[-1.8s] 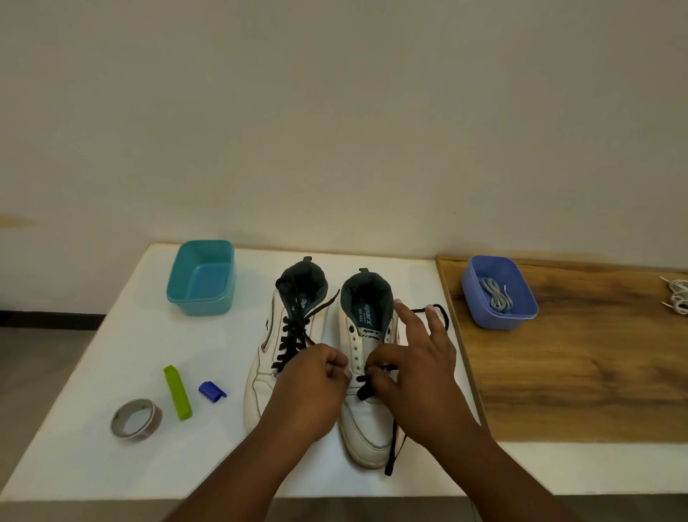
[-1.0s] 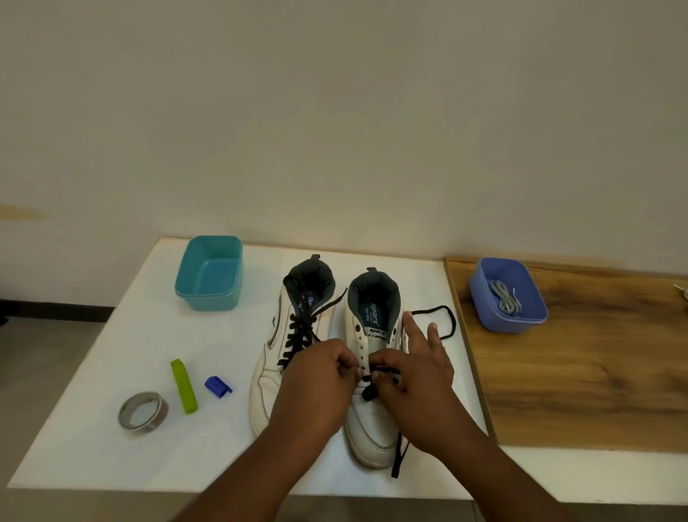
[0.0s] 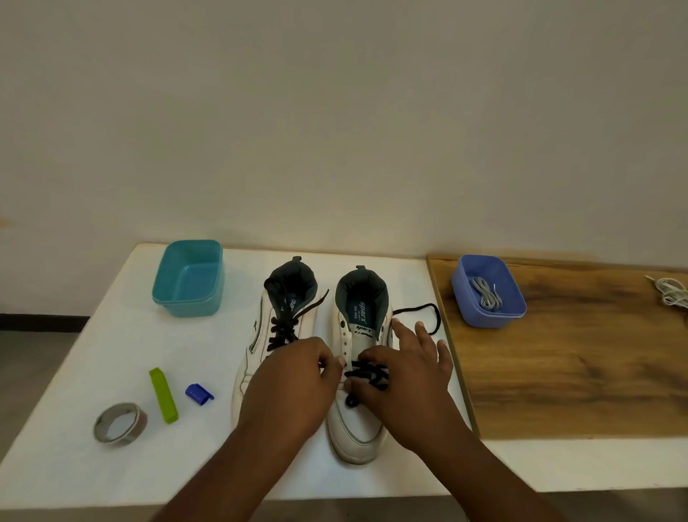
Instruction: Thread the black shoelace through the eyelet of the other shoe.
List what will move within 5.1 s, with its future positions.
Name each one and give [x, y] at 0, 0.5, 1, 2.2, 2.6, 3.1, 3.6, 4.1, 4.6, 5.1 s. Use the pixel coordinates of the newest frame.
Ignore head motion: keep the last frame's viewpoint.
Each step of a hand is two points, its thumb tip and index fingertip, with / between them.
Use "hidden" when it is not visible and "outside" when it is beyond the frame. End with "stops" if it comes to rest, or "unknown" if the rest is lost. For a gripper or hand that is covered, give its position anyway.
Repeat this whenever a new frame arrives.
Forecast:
black shoelace: [364, 375] [363, 375] [374, 377] [356, 368] [349, 362] [344, 365] [352, 369] stops
left hand: [344, 349]/[336, 362] [358, 348]/[345, 344] [351, 362]/[344, 355] [294, 316]/[288, 320] [330, 336]/[322, 343] [328, 346]/[328, 353] [307, 347]/[323, 352] [339, 352]/[331, 362] [333, 359]/[327, 374] [328, 347]/[327, 368]
right hand: [344, 375]/[355, 352] [366, 351]/[364, 362] [381, 327]/[371, 365] [378, 356]/[360, 333] [347, 369]/[351, 341] [352, 361]/[365, 377] [374, 353]/[369, 346] [358, 362]/[360, 359] [364, 357]/[362, 365] [351, 379]/[362, 330]

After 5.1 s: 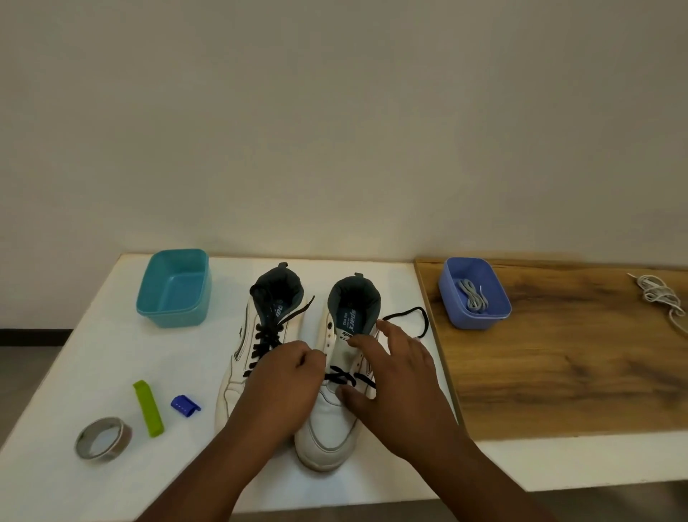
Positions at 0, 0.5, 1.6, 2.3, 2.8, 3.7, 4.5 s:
white sneaker: [341, 373] [342, 377] [340, 357] [340, 357] [340, 357] [332, 377] [337, 378]
black shoelace: [342, 377] [342, 381] [344, 423] [386, 378] [355, 391] [337, 410] [330, 392]
left hand: [315, 353]/[314, 375] [318, 358]/[313, 378] [346, 335]/[365, 375] [381, 402]/[395, 419] [324, 342]/[334, 335] [316, 360]/[324, 352] [312, 330]/[316, 327]
right hand: [338, 385]/[349, 335] [346, 383]/[347, 329] [342, 429]/[311, 423] [387, 334]/[364, 336] [367, 341]/[356, 333] [332, 365]/[323, 366] [318, 381]/[329, 360]

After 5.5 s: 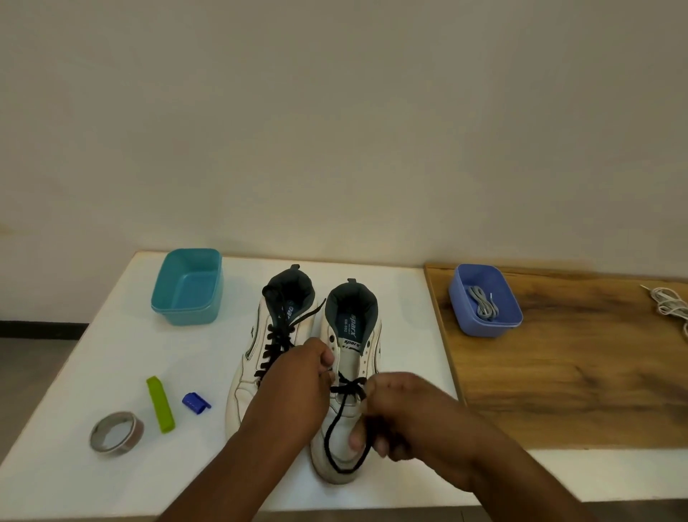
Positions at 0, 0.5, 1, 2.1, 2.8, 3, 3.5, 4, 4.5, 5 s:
white sneaker: [346, 381] [347, 382] [350, 381] [350, 384] [367, 376] stops
black shoelace: [348, 393] [348, 389] [341, 383] [344, 387] [347, 384] [350, 385] [348, 361] [326, 357] [314, 374] [337, 375]
left hand: [326, 363]/[334, 360] [343, 358]/[324, 372] [330, 333]/[316, 333] [339, 367]/[332, 369] [327, 367]/[330, 345] [367, 403]/[346, 372] [346, 337]/[370, 362] [343, 325]/[343, 352] [285, 291]/[304, 331] [272, 326]/[290, 331]
right hand: [363, 408]/[360, 415] [371, 373]/[357, 324] [365, 367]/[366, 322] [342, 387]/[349, 350] [376, 378]/[373, 333] [379, 374]/[371, 328] [356, 352]/[359, 339] [351, 367]/[349, 336] [314, 388]/[332, 371] [389, 359]/[377, 371]

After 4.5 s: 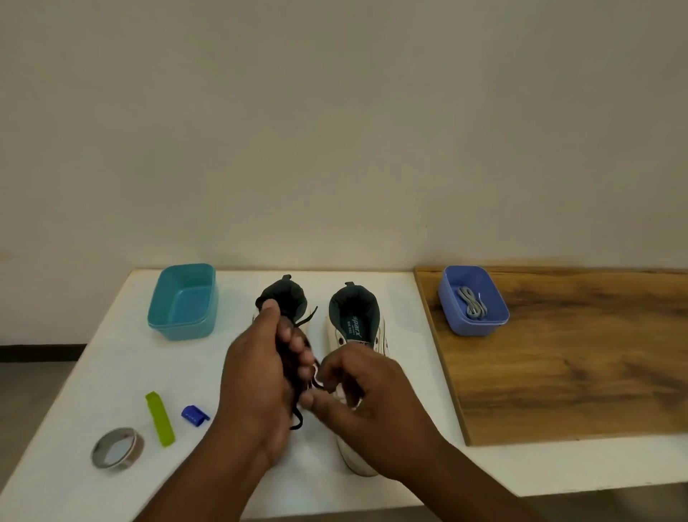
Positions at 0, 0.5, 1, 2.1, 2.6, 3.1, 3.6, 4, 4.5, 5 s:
white sneaker: [358, 342] [358, 342] [358, 342] [360, 379] [367, 380] stops
black shoelace: [303, 379] [327, 380] [331, 374] [352, 375] [373, 383] [374, 383] [371, 384] [373, 381] [380, 376] [370, 379]
left hand: [273, 302]/[291, 339] [264, 335]/[281, 339] [350, 350]/[337, 304] [351, 345]/[351, 343] [360, 369]/[362, 366] [358, 371]/[357, 365] [361, 367]/[362, 365] [367, 363]/[370, 359] [377, 364]/[368, 348] [376, 394]/[358, 356]
right hand: [304, 393]/[321, 376] [376, 362]/[365, 373] [338, 381]/[344, 400] [366, 360]/[377, 371] [381, 364]/[376, 373] [384, 365]/[376, 372] [377, 374]/[377, 370] [376, 364]/[375, 373] [399, 358]/[394, 367] [393, 366]/[390, 359]

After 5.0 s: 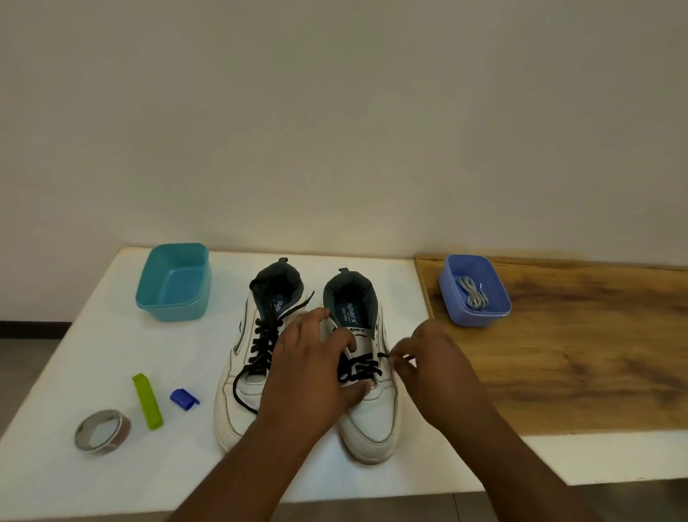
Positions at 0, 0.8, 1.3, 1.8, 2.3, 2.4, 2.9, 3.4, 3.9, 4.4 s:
black shoelace: [365, 367] [365, 365] [383, 355] [367, 368] [365, 368] [367, 367] [371, 366] [364, 369] [335, 394] [364, 362]
left hand: [371, 384]/[354, 344] [367, 385]/[353, 347] [368, 383]/[353, 344] [366, 381]/[355, 331] [364, 373]/[350, 313] [355, 365]/[343, 304] [351, 364]/[339, 370] [328, 332]/[342, 322] [327, 332]/[338, 303] [293, 375]/[309, 353]
right hand: [390, 355]/[387, 347] [386, 354]/[379, 356] [489, 305]/[490, 287] [386, 362]/[398, 341] [388, 336]/[387, 345] [394, 332]/[395, 343] [409, 329]/[397, 342] [388, 332]/[392, 323] [328, 435]/[324, 444] [408, 334]/[408, 342]

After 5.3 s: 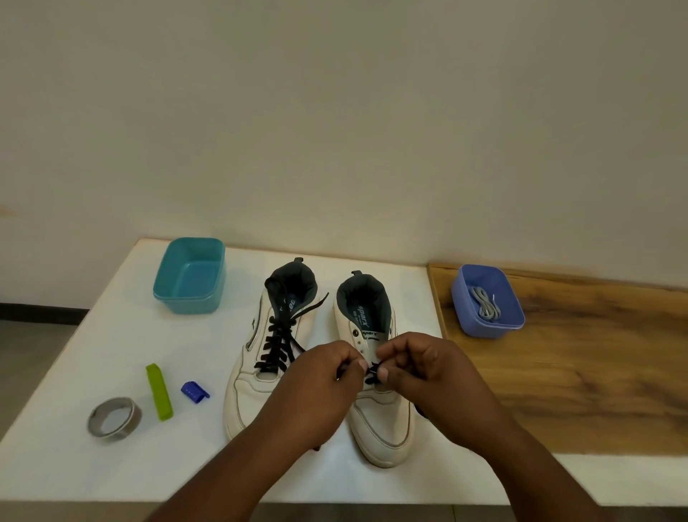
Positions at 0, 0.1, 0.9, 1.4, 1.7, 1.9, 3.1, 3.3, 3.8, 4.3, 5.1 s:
white sneaker: [373, 370] [373, 370] [372, 370] [356, 384] [355, 383] [355, 383] [358, 382] [356, 381] [357, 382] [359, 381] [354, 358]
black shoelace: [372, 373] [371, 374] [375, 372] [364, 384] [364, 385] [363, 386] [369, 374] [379, 365] [382, 372] [382, 370] [426, 350]
left hand: [362, 359]/[370, 370] [363, 364]/[374, 374] [357, 355]/[361, 357] [356, 353]/[358, 356] [357, 357]/[360, 356] [357, 358]/[361, 357] [378, 380]/[357, 349] [377, 381]/[353, 352] [374, 382]/[357, 347] [379, 375]/[376, 358] [426, 401]/[409, 404]
right hand: [382, 372]/[377, 360] [377, 376]/[376, 361] [390, 356]/[385, 364] [375, 372]/[366, 377] [375, 373]/[368, 373] [373, 373]/[368, 373] [382, 362]/[378, 357] [453, 310]/[448, 312] [413, 345]/[401, 322] [381, 397]/[383, 387] [449, 319]/[437, 311]

